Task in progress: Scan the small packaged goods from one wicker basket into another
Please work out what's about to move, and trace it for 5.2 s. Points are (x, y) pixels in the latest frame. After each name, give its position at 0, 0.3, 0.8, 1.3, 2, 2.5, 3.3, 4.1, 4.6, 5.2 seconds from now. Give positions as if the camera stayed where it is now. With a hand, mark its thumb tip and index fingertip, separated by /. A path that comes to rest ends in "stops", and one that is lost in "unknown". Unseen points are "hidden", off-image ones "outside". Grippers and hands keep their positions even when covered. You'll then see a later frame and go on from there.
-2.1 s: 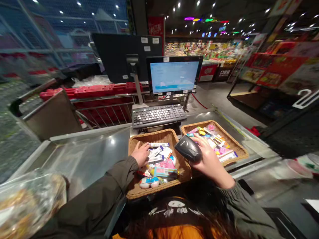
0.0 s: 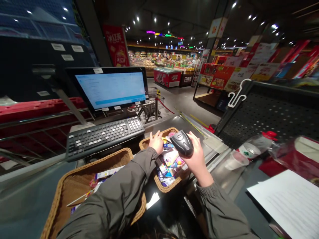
black barcode scanner: (182, 143) (165, 151) (107, 176) (89, 191) (111, 175) (112, 172) (168, 139) (178, 138) (179, 141) (131, 154)
blue candy pack: (163, 141) (148, 143) (82, 160) (59, 173) (90, 181) (90, 190) hidden hidden hidden (95, 196)
light blue and green candy stick: hidden hidden hidden hidden hidden hidden hidden (158, 141) (153, 141) (59, 155)
left hand: (163, 146)/(164, 145) (141, 145)/(145, 141) (67, 170)/(73, 160) (44, 185)/(50, 174) (80, 188)/(83, 183) (84, 200)/(87, 195) (137, 165)/(137, 156) (154, 143)/(157, 143) (149, 141)/(150, 142) (72, 153)/(74, 152)
right hand: (179, 150)/(184, 136) (165, 157)/(165, 143) (112, 185)/(106, 173) (94, 200)/(87, 187) (116, 185)/(109, 172) (114, 181)/(110, 171) (162, 150)/(166, 137) (177, 147)/(179, 133) (177, 150)/(180, 135) (133, 165)/(128, 154)

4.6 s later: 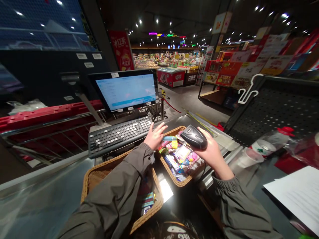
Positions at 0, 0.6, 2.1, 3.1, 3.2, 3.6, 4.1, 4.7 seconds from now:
black barcode scanner: (193, 137) (151, 149) (139, 164) (195, 141) (200, 139) (206, 139) (201, 138) (155, 149)
light blue and green candy stick: (168, 138) (113, 142) (120, 178) (127, 183) (127, 184) (130, 186) stops
flat pale pink packet: (181, 153) (181, 153) (181, 153) (181, 153) (181, 153) (184, 151) (179, 136) (133, 134)
left hand: (162, 139)/(162, 140) (102, 148)/(102, 148) (112, 186)/(111, 186) (172, 165)/(168, 149) (183, 166)/(177, 147) (187, 161)/(182, 145) (177, 145)/(175, 133) (131, 145)/(128, 129)
right hand: (192, 146)/(193, 132) (154, 159)/(149, 149) (144, 174)/(137, 165) (194, 149)/(195, 136) (198, 147)/(200, 135) (203, 147)/(205, 136) (199, 145)/(200, 134) (158, 160)/(152, 148)

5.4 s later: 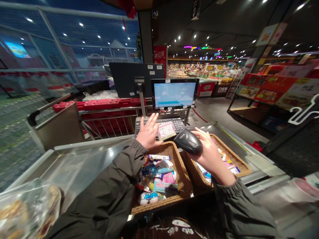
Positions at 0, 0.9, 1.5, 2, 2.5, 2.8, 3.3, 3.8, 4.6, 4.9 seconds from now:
black barcode scanner: (188, 142) (175, 148) (179, 152) (231, 149) (235, 149) (235, 147) (233, 148) (235, 149) (206, 146) (191, 149)
flat pale pink packet: (166, 130) (147, 156) (143, 163) (142, 164) stops
green candy pack: (192, 151) (192, 151) (192, 151) (192, 151) (196, 150) (195, 148) (195, 147) (195, 146) (173, 125) (157, 129)
left hand: (162, 141)/(160, 127) (147, 164)/(142, 153) (149, 161)/(145, 157) (191, 153)/(186, 146) (199, 151)/(202, 151) (197, 152)/(199, 150) (196, 146)/(196, 148) (195, 144)/(196, 146) (167, 127)/(166, 128) (151, 132)/(151, 132)
right hand: (189, 151)/(187, 141) (178, 156)/(174, 148) (181, 160)/(178, 151) (228, 155)/(231, 144) (232, 155)/(235, 145) (233, 154)/(234, 145) (230, 154)/(232, 145) (233, 156)/(234, 145) (205, 155)/(204, 142) (191, 158)/(188, 146)

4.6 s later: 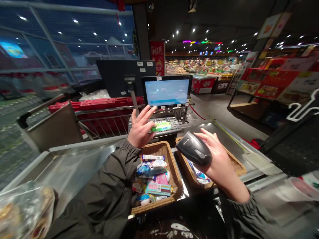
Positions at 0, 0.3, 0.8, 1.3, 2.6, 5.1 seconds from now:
black barcode scanner: (194, 149) (178, 152) (170, 153) (166, 155) (223, 150) (226, 148)
green candy pack: (161, 126) (144, 131) (138, 141) (145, 158) hidden (150, 165)
left hand: (155, 129)/(154, 130) (138, 135)/(137, 134) (132, 143)/(132, 143) (142, 160)/(141, 159) (188, 156)/(196, 157) (194, 166)/(196, 157)
right hand: (192, 158)/(191, 144) (177, 163)/(175, 150) (170, 165)/(167, 152) (168, 165)/(165, 155) (220, 158)/(223, 146) (222, 156)/(225, 143)

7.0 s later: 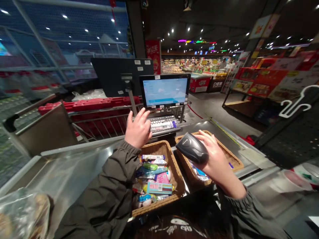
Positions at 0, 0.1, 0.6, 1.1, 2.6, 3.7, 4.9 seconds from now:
black barcode scanner: (192, 148) (188, 149) (178, 153) (179, 154) (238, 152) (236, 150) (177, 154)
white and purple candy stick: (164, 125) (160, 126) (151, 128) (151, 140) (154, 158) stops
bright pink candy packet: hidden hidden hidden hidden (208, 155) (207, 133) (138, 136)
left hand: (150, 131)/(151, 128) (146, 132)/(147, 128) (136, 134)/(137, 131) (139, 145)/(140, 141) (203, 167)/(200, 154) (184, 139)/(189, 130) (126, 146)/(129, 131)
right hand: (192, 157)/(190, 143) (188, 158)/(186, 146) (178, 162)/(176, 149) (180, 162)/(177, 150) (235, 159)/(237, 149) (232, 156)/(235, 146) (177, 163)/(175, 150)

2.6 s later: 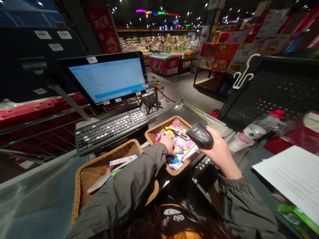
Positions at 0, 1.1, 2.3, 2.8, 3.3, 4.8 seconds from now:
black barcode scanner: (200, 136) (197, 136) (127, 168) (133, 165) (141, 160) (199, 136)
bright pink candy packet: (175, 146) (162, 129) (40, 174) (63, 180) (106, 197) hidden
left hand: (177, 155)/(173, 143) (149, 136)/(152, 125) (53, 178)/(49, 157) (75, 181)/(74, 162) (102, 202)/(109, 180) (182, 158)/(181, 156)
right hand: (198, 144)/(200, 133) (195, 143)/(197, 132) (129, 179)/(124, 163) (136, 177)/(129, 163) (143, 171)/(138, 157) (198, 144)/(198, 132)

